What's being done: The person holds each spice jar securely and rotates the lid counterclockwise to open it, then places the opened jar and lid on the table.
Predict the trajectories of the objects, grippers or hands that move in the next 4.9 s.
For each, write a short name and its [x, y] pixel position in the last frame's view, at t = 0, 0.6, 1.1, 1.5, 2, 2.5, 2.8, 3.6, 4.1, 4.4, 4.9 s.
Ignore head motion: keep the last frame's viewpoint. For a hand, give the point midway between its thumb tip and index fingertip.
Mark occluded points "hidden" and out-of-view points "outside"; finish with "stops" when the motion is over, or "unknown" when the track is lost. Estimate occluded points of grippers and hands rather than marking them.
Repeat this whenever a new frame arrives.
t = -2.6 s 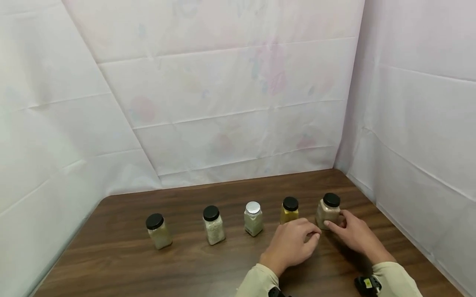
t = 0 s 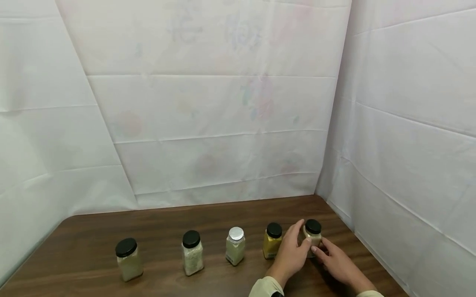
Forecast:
left hand: [303, 227] [304, 227] [306, 226] [309, 224] [312, 221] [312, 225] stops

